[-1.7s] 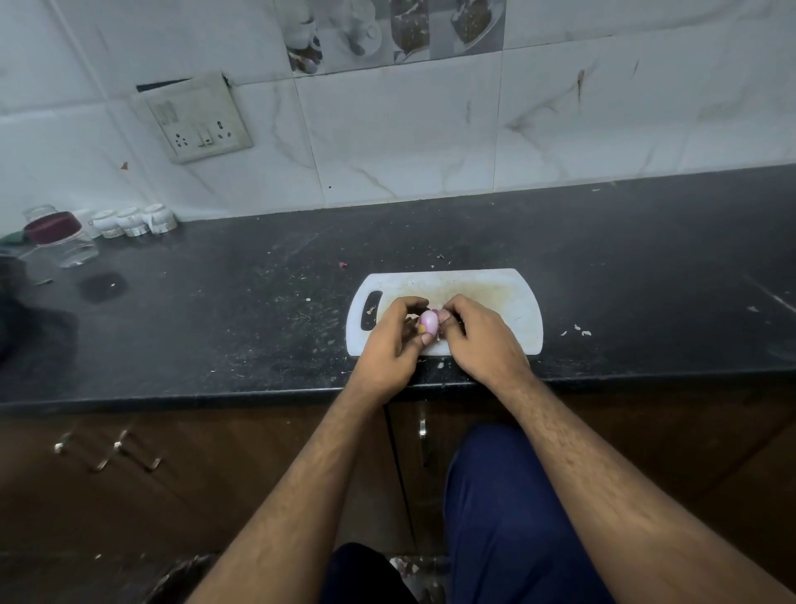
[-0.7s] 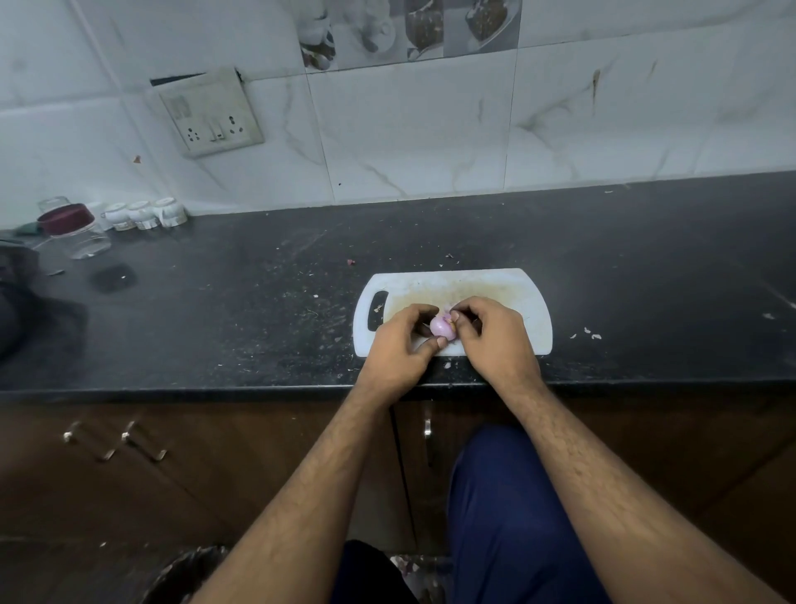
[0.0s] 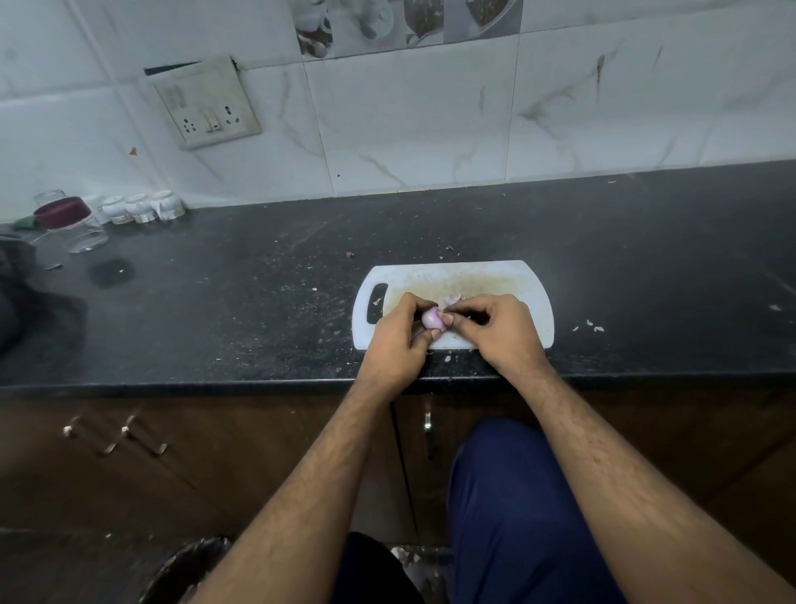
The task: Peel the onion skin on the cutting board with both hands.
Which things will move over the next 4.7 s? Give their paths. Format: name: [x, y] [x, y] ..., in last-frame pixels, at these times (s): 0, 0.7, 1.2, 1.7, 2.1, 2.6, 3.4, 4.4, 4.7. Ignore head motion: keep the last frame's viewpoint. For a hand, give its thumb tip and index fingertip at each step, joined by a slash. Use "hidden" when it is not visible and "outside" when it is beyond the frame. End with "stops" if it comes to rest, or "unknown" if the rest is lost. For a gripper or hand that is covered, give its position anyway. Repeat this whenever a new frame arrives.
right hand: [445, 316]/[445, 307] [451, 321]/[445, 311] [443, 317]/[446, 313] [446, 311]/[446, 309] [442, 313]/[442, 314] [463, 297]/[456, 305] [450, 309]/[449, 316] [462, 304]/[451, 301] [439, 316]/[437, 308]

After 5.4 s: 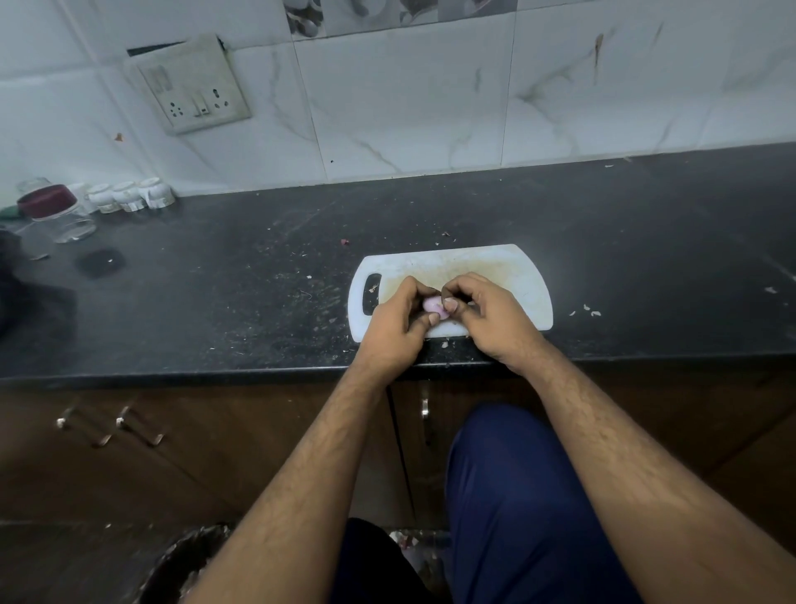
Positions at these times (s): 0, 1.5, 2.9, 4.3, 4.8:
left hand: [433, 315]/[431, 299] [445, 320]/[430, 299] [430, 316]/[436, 292] [429, 318]/[424, 283] [424, 317]/[419, 269]
right hand: [446, 304]/[440, 303] [444, 311]/[443, 306] [449, 304]/[448, 306] [441, 299]/[445, 300] [435, 292]/[439, 288]

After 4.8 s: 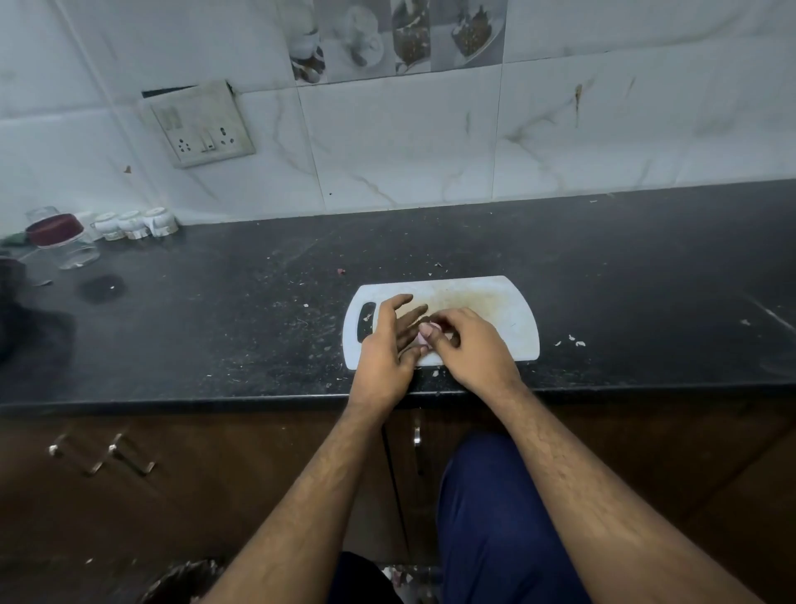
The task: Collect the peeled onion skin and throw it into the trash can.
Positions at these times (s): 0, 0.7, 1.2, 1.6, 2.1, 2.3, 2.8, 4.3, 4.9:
small pink onion: [427, 335] [469, 282] [471, 287] [458, 295] [459, 296] [458, 297] [453, 298] [453, 298] [447, 296]
left hand: [416, 346]/[410, 300] [430, 306]/[428, 290] [449, 294]/[448, 273] [446, 302]/[450, 292] [446, 293]/[446, 293] [445, 291]/[446, 291] [407, 295]/[422, 282] [453, 310]/[453, 291] [448, 305]/[444, 288]
right hand: [426, 322]/[431, 318] [467, 295]/[475, 264] [467, 296]/[474, 268] [463, 309]/[456, 283] [465, 310]/[454, 286] [463, 310]/[454, 287] [457, 306]/[451, 284] [460, 283]/[459, 284] [488, 267]/[483, 289]

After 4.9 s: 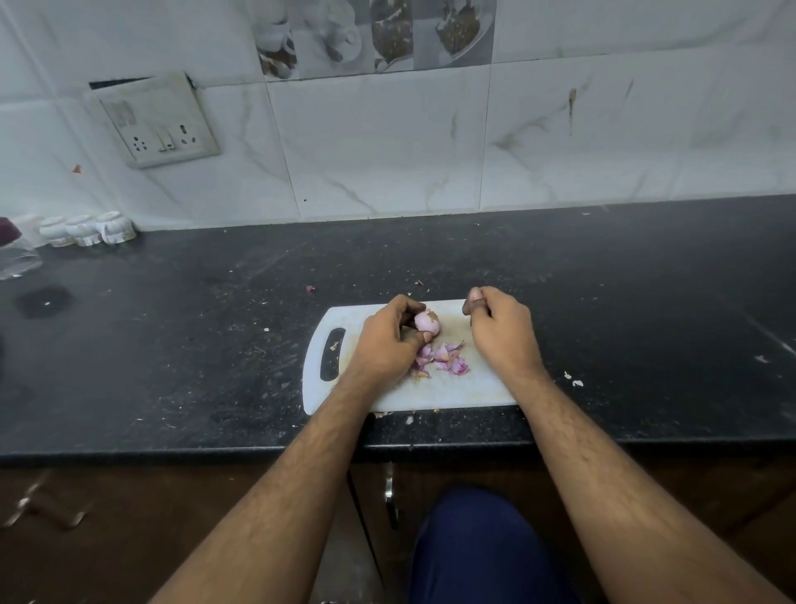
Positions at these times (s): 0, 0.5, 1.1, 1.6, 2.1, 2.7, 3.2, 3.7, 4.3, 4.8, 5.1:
small pink onion: [427, 323] [408, 311] [410, 321] stops
purple onion skins: [442, 359] [442, 359] [434, 366] [408, 373] [380, 379] hidden hidden [464, 350] [450, 367] stops
left hand: [427, 332]/[423, 313] [407, 319]/[400, 302] [380, 293]/[379, 310] [368, 313]/[393, 333] [340, 308]/[377, 318] [398, 318]/[419, 335] [405, 324]/[424, 337] [443, 380]/[447, 357] [398, 432]/[421, 419] [399, 432]/[412, 423] [389, 446]/[401, 442]
right hand: [474, 290]/[468, 315] [429, 311]/[423, 330] [438, 308]/[425, 333] [403, 314]/[396, 310] [386, 342]/[377, 344] [437, 380]/[419, 365] [433, 372]/[426, 380] [463, 334]/[458, 333] [452, 344]/[447, 338] stops

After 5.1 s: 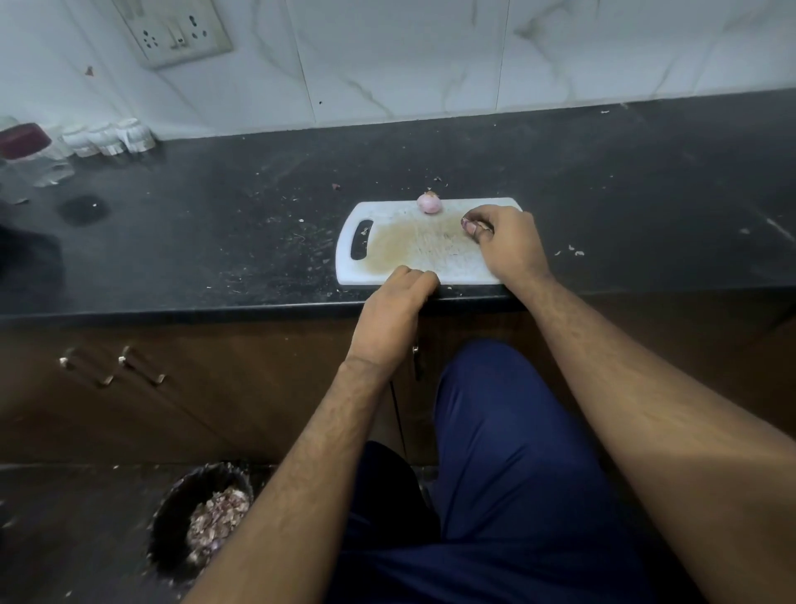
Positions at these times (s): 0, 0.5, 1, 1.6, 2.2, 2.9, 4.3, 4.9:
purple onion skins: [471, 227] [471, 226] [471, 230] [440, 257] [414, 271] [290, 362] [218, 521] [218, 521]
white plastic cutting board: [433, 242] [433, 242] [433, 242] [452, 235] stops
left hand: [418, 301]/[428, 297] [413, 284]/[415, 279] [437, 280]/[416, 251] [402, 288]/[374, 278] [379, 280]/[348, 279] [146, 404]/[149, 392] [20, 562]/[81, 487] [144, 428]/[217, 353]
right hand: [471, 222]/[465, 222] [468, 222]/[460, 225] [471, 223]/[462, 227] [444, 254]/[434, 250] [405, 271]/[396, 267] [205, 373]/[189, 382] [147, 423]/[130, 445] [289, 329]/[259, 337]

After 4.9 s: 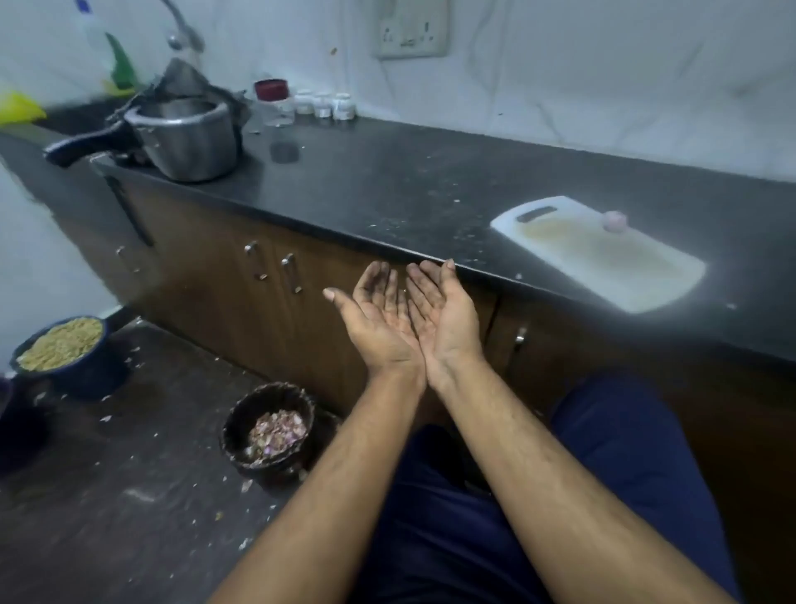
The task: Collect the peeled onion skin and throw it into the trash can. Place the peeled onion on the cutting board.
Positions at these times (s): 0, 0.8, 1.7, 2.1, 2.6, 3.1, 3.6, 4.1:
left hand: [328, 287]/[382, 262] [536, 202]/[568, 208] [597, 255]/[573, 236] [592, 244]/[563, 245] [588, 193]/[592, 210] [611, 230]/[584, 204] [606, 235]/[595, 223] [612, 239]/[590, 221]
right hand: [445, 262]/[414, 264] [624, 232]/[621, 218] [628, 260]/[635, 260] [630, 258]/[625, 284] [601, 245]/[612, 242] [623, 240]/[622, 230] [617, 246]/[617, 237] [619, 236]/[626, 227]

